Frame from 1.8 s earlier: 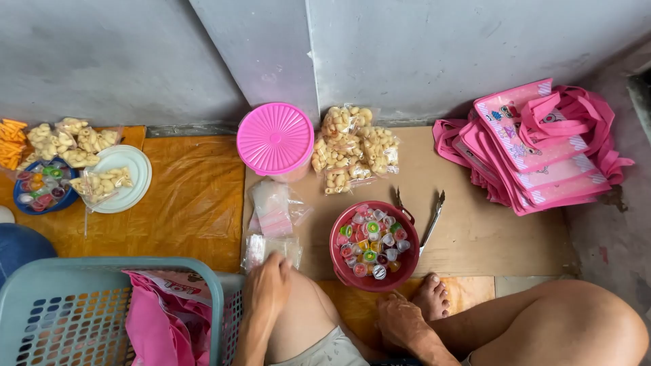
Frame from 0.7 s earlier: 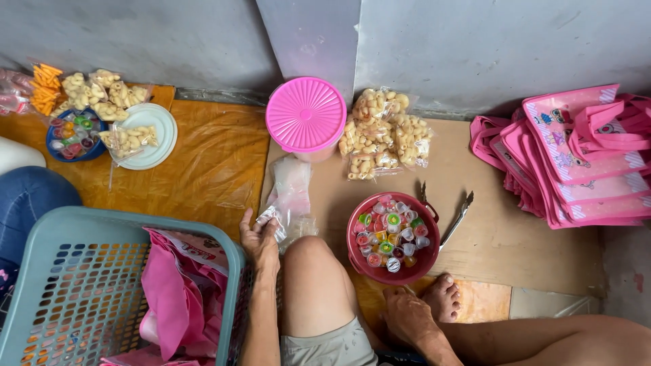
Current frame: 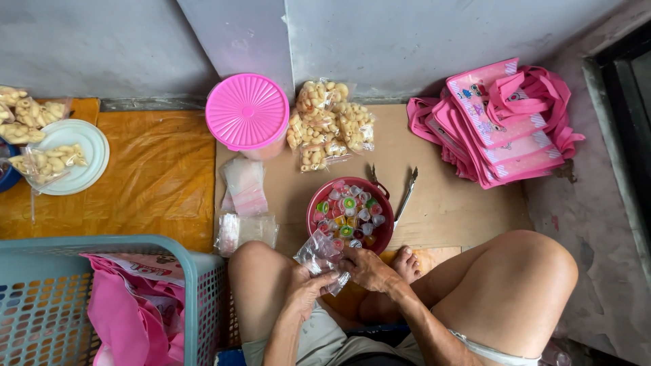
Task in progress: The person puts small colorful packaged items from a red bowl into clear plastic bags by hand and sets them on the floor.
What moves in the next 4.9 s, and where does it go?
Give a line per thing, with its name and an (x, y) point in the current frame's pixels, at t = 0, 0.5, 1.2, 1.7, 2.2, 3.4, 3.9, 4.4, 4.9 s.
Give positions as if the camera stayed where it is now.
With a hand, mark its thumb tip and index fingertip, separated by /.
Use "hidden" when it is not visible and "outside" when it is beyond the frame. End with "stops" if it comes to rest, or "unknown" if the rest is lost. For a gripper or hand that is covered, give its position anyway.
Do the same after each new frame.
red plastic bowl: (350, 216) (351, 219) (353, 257) (359, 257) stops
small clear plastic bag: (323, 260) (306, 242) (310, 244) (309, 246) (317, 245) stops
left hand: (338, 275)/(334, 266) (320, 245)/(316, 244) (329, 246)/(322, 247) (326, 242)/(318, 243) (341, 251)/(331, 239) (333, 248)/(323, 237) (334, 245)/(325, 237) (337, 245)/(328, 238) (335, 243)/(330, 239)
right hand: (341, 262)/(345, 269) (344, 254)/(343, 237) (351, 244)/(354, 232) (345, 242)/(348, 242) (339, 256)/(341, 253) (346, 244)/(357, 237) (340, 246)/(349, 237) (340, 253)/(346, 239) (336, 252)/(336, 240)

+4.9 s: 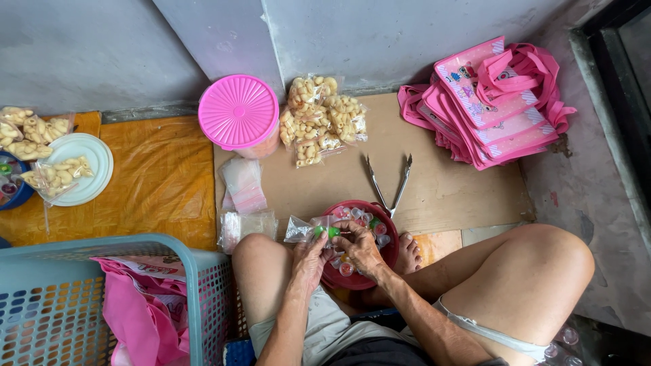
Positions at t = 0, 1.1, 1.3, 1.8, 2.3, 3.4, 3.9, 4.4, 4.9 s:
right hand: (330, 239)/(330, 228) (343, 236)/(330, 230) (342, 239)/(328, 235) (341, 242)/(330, 243) (337, 243)/(324, 238) (339, 229)/(339, 215) (333, 233)/(336, 226) (330, 239)/(331, 231) (336, 236)/(330, 235)

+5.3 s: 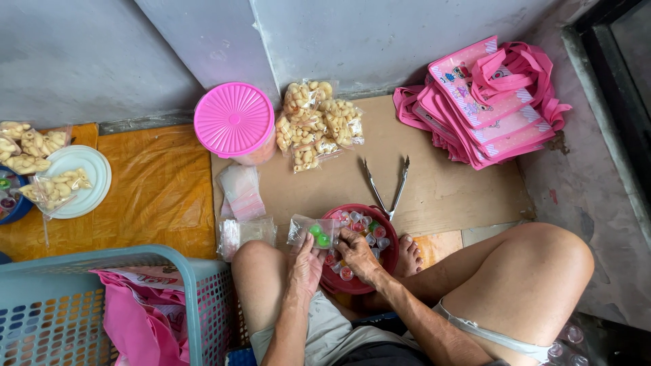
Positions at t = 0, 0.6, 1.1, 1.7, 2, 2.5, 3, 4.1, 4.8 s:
green jelly cup: (315, 230) (310, 229) (313, 229) (306, 228) (306, 228) (305, 232) stops
green jelly cup: (322, 240) (320, 241) (322, 243) (310, 237) (315, 239) (315, 241) hidden (306, 244) (307, 243)
left hand: (315, 235)/(310, 226) (315, 235)/(310, 228) (322, 235)/(315, 225) (321, 236)/(315, 239) (314, 234)/(310, 230) (312, 236)/(307, 231) (315, 238)/(301, 230) (323, 240)/(303, 231) (325, 236)/(308, 231)
right hand: (334, 241)/(327, 244) (334, 244)/(330, 242) (335, 246)/(328, 254) (335, 246)/(329, 254) (337, 246)/(331, 255) (345, 240)/(330, 244) (351, 260)/(343, 255) (350, 226)/(348, 220) (334, 233)/(339, 228)

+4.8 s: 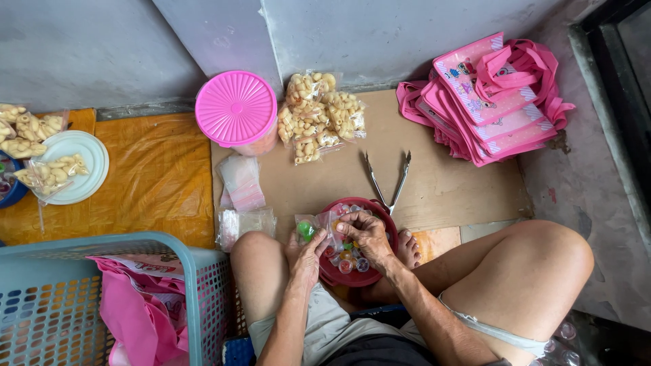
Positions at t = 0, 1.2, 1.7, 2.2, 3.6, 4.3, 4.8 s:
orange jelly cup: (339, 226) (326, 227) (320, 224) (312, 222) (312, 226) (306, 227) (312, 224)
pink jelly cup: hidden hidden hidden hidden (340, 219) (332, 227) (323, 234)
left hand: (326, 228)/(310, 224) (318, 226)/(305, 223) (311, 226)/(304, 223) (305, 227)/(301, 224) (322, 232)/(307, 225) (318, 227)/(304, 225) (330, 228)/(308, 219)
right hand: (336, 225)/(341, 220) (339, 229)/(334, 231) (345, 231)/(342, 238) (334, 250)/(344, 249) (349, 223)/(348, 218) (340, 230)/(339, 225) (332, 234)/(330, 235)

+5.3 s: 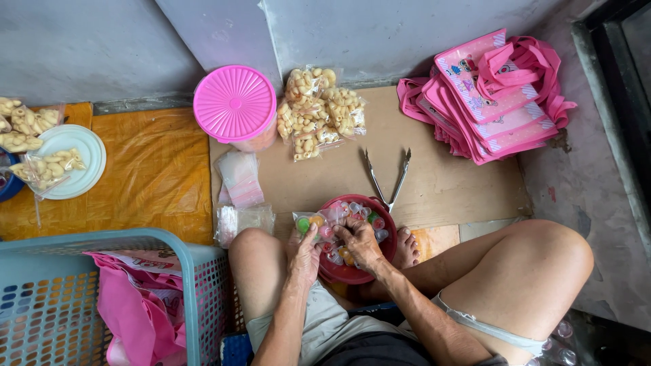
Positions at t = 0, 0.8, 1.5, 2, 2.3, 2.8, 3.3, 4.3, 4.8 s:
small clear plastic bag: (318, 226) (334, 236) (335, 237) (335, 239) (336, 240) (333, 239) (335, 237) (338, 240) (361, 218)
green jelly cup: (302, 224) (330, 252) (330, 253) (331, 253) (332, 254) hidden hidden hidden (356, 226)
green jelly cup: (319, 237) (343, 244) (342, 246) (342, 248) (342, 250) hidden hidden hidden (363, 230)
left hand: (319, 224)/(311, 218) (323, 225)/(324, 226) (329, 224)/(330, 225) (334, 227)/(335, 228) (335, 228)/(337, 229) (336, 231)/(327, 221) (327, 232)/(316, 223) (323, 231)/(316, 226) (310, 228)/(305, 224)
right hand: (332, 228)/(329, 229) (346, 222)/(347, 214) (343, 225)/(349, 215) (337, 225)/(343, 216) (338, 227)/(345, 217) (338, 230)/(344, 219) (336, 232)/(345, 219) (345, 233)/(343, 224) (374, 202)/(369, 206)

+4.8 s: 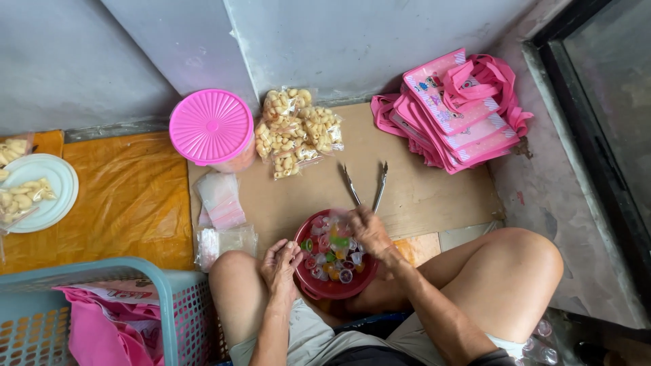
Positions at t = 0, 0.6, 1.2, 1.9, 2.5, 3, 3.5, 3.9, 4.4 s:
small clear plastic bag: (341, 232) (448, 200) (448, 190) stops
small clear plastic bag: hidden hidden (238, 242) (225, 213) (280, 216) (314, 251) (323, 270) (321, 257) (324, 255)
green jelly cup: (337, 240) (442, 195) (443, 182) stops
green jelly cup: (344, 243) (446, 192) (449, 180) stops
left hand: (292, 245)/(287, 241) (282, 240)/(274, 234) (244, 238)/(233, 234) (221, 214)/(226, 207) (277, 220)/(276, 217) (325, 266)/(320, 261) (332, 279)/(336, 270) (327, 276)/(327, 266) (325, 270)/(325, 261)
right hand: (352, 215)/(349, 219) (446, 212)/(445, 204) (396, 191)/(395, 192) (349, 263)/(345, 263) (332, 256)/(330, 254) (323, 269)/(331, 267) (341, 272)/(340, 275) (338, 270)/(339, 269) (329, 262)/(334, 258)

